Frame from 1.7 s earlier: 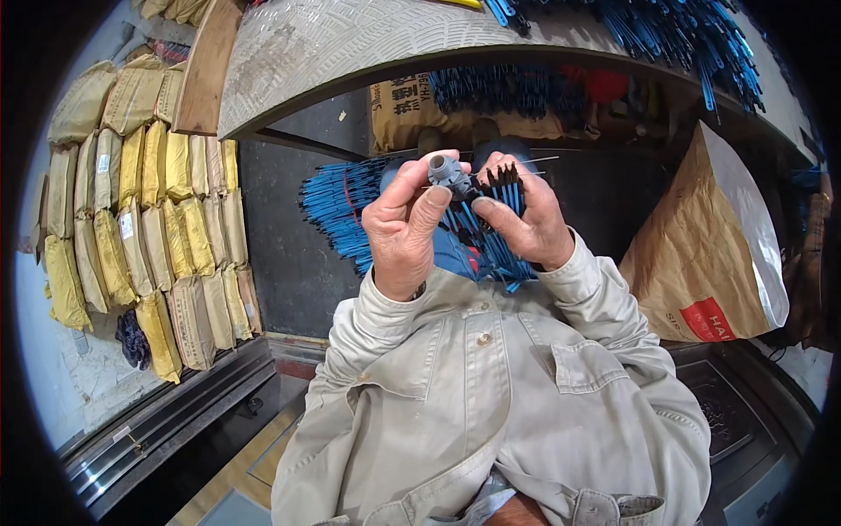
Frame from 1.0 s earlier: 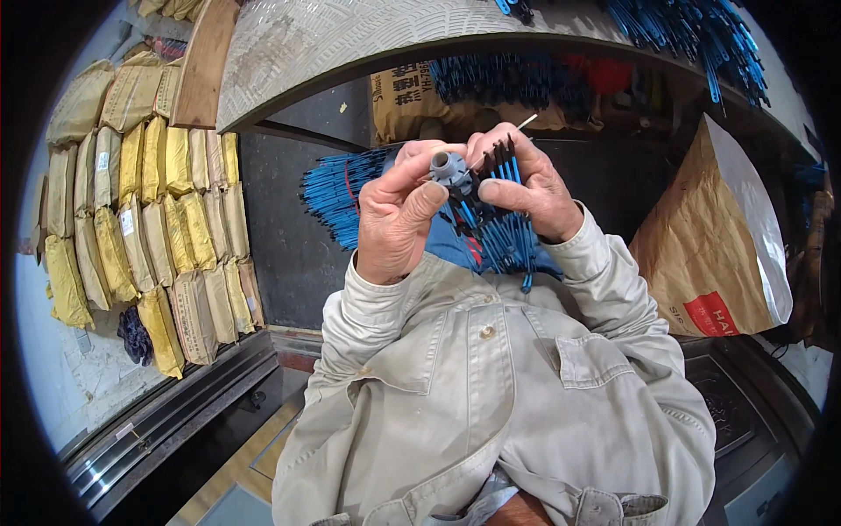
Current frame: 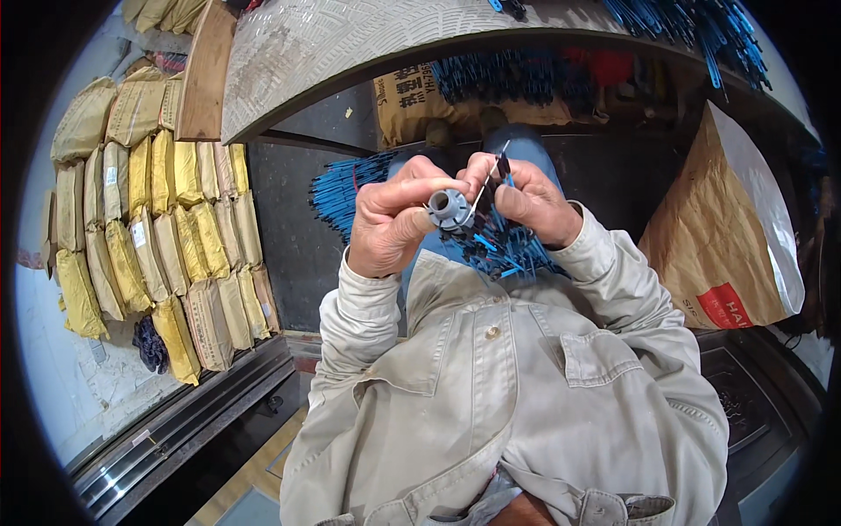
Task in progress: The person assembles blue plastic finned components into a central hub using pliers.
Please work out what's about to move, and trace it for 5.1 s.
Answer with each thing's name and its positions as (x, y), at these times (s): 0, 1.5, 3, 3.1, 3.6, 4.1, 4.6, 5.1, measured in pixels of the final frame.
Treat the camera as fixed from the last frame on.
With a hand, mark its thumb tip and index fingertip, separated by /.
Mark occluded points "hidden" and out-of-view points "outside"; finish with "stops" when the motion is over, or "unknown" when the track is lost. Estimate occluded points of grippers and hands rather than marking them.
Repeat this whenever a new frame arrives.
bundle of blue ribs with gray hub: (481, 226) (494, 210) (487, 204) (485, 204) (476, 207) (472, 202) (456, 196) (450, 205)
left hand: (436, 229)/(460, 188) (509, 234)/(494, 186) unknown
right hand: (482, 212)/(468, 200) (499, 229)/(518, 205) (500, 211)/(499, 185) (493, 222)/(489, 194) (481, 221)/(486, 179) (491, 202)/(475, 166) (496, 203)/(475, 177) (487, 209)/(477, 193)

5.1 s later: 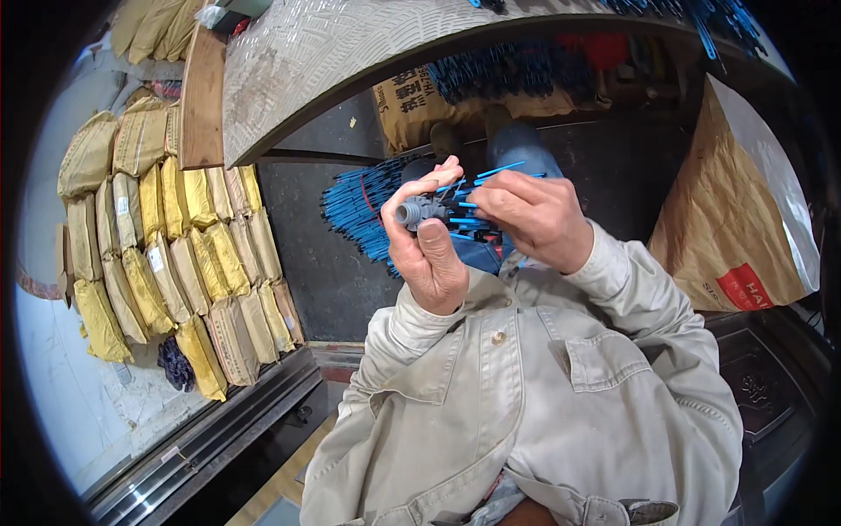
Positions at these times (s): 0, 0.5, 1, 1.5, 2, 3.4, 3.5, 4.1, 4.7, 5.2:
bundle of blue ribs with gray hub: (449, 213) (465, 222) (513, 251) (397, 276) (393, 265) (382, 261) (382, 261) (375, 263) (373, 255) (359, 253)
yellow-handled pliers: outside outside outside outside outside (454, 193) (455, 193) (442, 240) (437, 172) (437, 179)
left hand: (436, 226)/(426, 178) (488, 232)/(457, 196) (547, 230)/(519, 217) (433, 246)/(391, 240) (417, 257)/(392, 246) (400, 254)/(365, 239) (401, 254)/(366, 240) (394, 251)/(356, 245) (391, 243)/(357, 240) (382, 245)/(340, 228)
right hand: (490, 212)/(477, 197) (508, 212)/(498, 207) (553, 243)/(563, 230) (472, 197)/(463, 181) (374, 252)/(384, 231) (473, 174)/(423, 168) (475, 174)/(422, 167) (465, 234)/(444, 221) (396, 144)/(363, 150) (428, 160)/(404, 152)

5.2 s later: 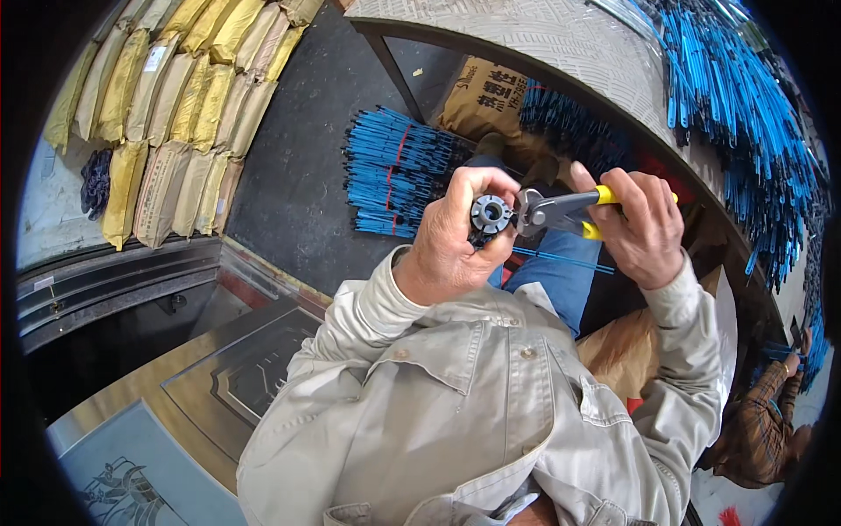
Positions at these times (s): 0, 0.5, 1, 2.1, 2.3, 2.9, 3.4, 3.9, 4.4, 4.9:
bundle of blue ribs with gray hub: (490, 217) (489, 263) (491, 263) (503, 244) (506, 246) (491, 237) (523, 243) (481, 240) (464, 229) (473, 228)
yellow-handled pliers: (581, 212) (571, 297) (570, 305) (579, 257) (579, 269) (542, 300) (580, 231) (583, 196) (588, 228) (576, 171)
left hand: (510, 226)/(503, 184) (515, 326)/(535, 250) (511, 333)/(540, 259) (541, 300)/(541, 227) (536, 307)/(544, 233) (488, 319)/(543, 228) (542, 324)/(531, 168) (520, 250)/(522, 215) (509, 246)/(500, 222) (514, 245)/(508, 221)
right hand: (593, 196)/(598, 181) (614, 347)/(584, 311) (612, 340)/(580, 296) (606, 278)/(600, 248) (600, 302)/(602, 278) (579, 334)/(570, 362) (559, 224)/(539, 226) (548, 213)/(550, 194) (590, 184)/(592, 175) (526, 234)/(532, 211)

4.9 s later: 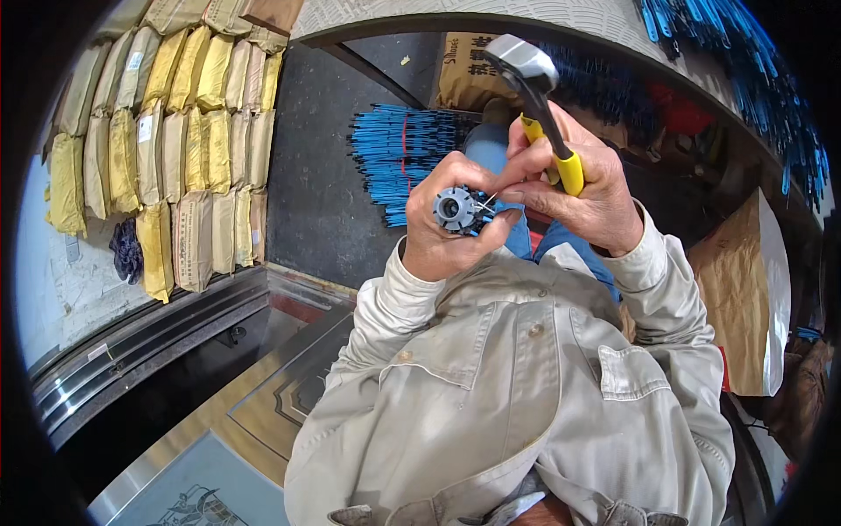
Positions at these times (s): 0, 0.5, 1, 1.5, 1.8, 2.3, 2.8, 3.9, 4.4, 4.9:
bundle of blue ribs with gray hub: (460, 210) (463, 213) (449, 198) (454, 204) (477, 227) (480, 227) (471, 211) (475, 199) (473, 193) (454, 207)
yellow-handled pliers: (544, 121) (513, 122) (575, 171) (561, 187) (579, 239) (589, 251) (583, 233) (571, 194) (569, 191) (576, 206)
left hand: (510, 217)/(494, 194) (513, 216)/(497, 195) (501, 205)/(485, 184) (507, 210)/(486, 190) (528, 278)/(520, 197) (527, 280)/(531, 200) (519, 272)/(517, 188) (538, 249)/(515, 175) (536, 241)/(509, 170) (509, 268)/(493, 186)
right hand: (513, 204)/(509, 179) (513, 198)/(508, 170) (567, 150)/(555, 144) (569, 197)/(583, 177) (610, 266)/(605, 254) (625, 287)/(587, 218) (624, 270)/(606, 194) (611, 215)/(601, 179) (600, 215)/(599, 187) (605, 253)/(608, 223)

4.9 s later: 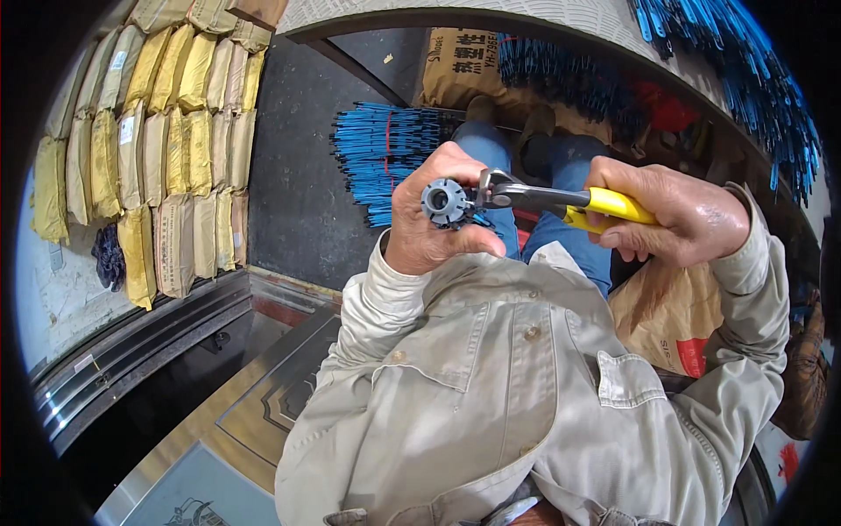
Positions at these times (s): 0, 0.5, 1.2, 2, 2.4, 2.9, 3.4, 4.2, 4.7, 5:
bundle of blue ribs with gray hub: (449, 204) (436, 206) (443, 215) (459, 210) (462, 212) (457, 210) (481, 235) (380, 172) (454, 215) (470, 226)
yellow-handled pliers: (576, 204) (540, 217) (551, 221) (557, 219) (565, 218) (544, 227) (619, 237) (574, 18) (570, 2) (570, 2)
left hand: (507, 267)/(491, 182) (494, 264)/(472, 181) (424, 284)/(462, 189) (456, 289)/(480, 186) (465, 293)/(486, 188) (469, 287)/(482, 183) (499, 300)/(511, 210) (258, 170)/(315, 109) (358, 159)/(391, 147) (402, 163)/(440, 160)
right hand: (606, 251)/(608, 221) (567, 245)/(557, 219) (552, 254)/(551, 236) (587, 252)/(569, 228) (602, 259)/(582, 231) (565, 268)/(551, 239) (643, 261)/(635, 239) (588, 51)/(597, 22) (466, 206)/(428, 154) (485, 245)/(476, 216)

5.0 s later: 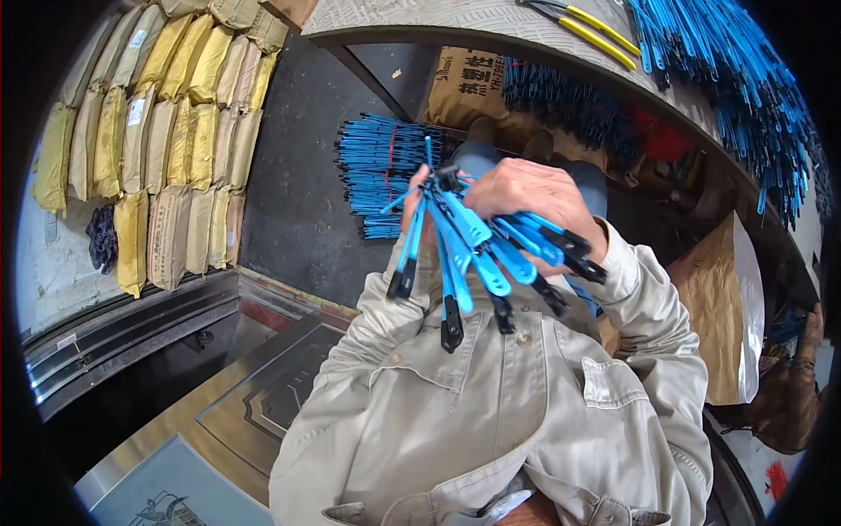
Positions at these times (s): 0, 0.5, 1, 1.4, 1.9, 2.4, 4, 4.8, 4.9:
bundle of blue ribs with gray hub: (470, 237) (492, 230) (514, 260) (515, 265) (505, 232) (462, 179) (400, 173) (450, 189) (448, 183)
left hand: (407, 174)/(443, 175) (484, 229)/(484, 192) (512, 256)/(501, 253) (511, 255)/(499, 255) (513, 226)/(504, 213) (468, 186)/(464, 155) (372, 173)/(374, 156) (441, 203)/(465, 180) (438, 201)/(464, 177)
right hand: (488, 249)/(481, 222) (507, 249)/(503, 218) (511, 272)/(529, 240) (519, 281)/(535, 249) (531, 230)/(536, 204) (550, 173)/(543, 124) (545, 269)/(542, 263) outside outside

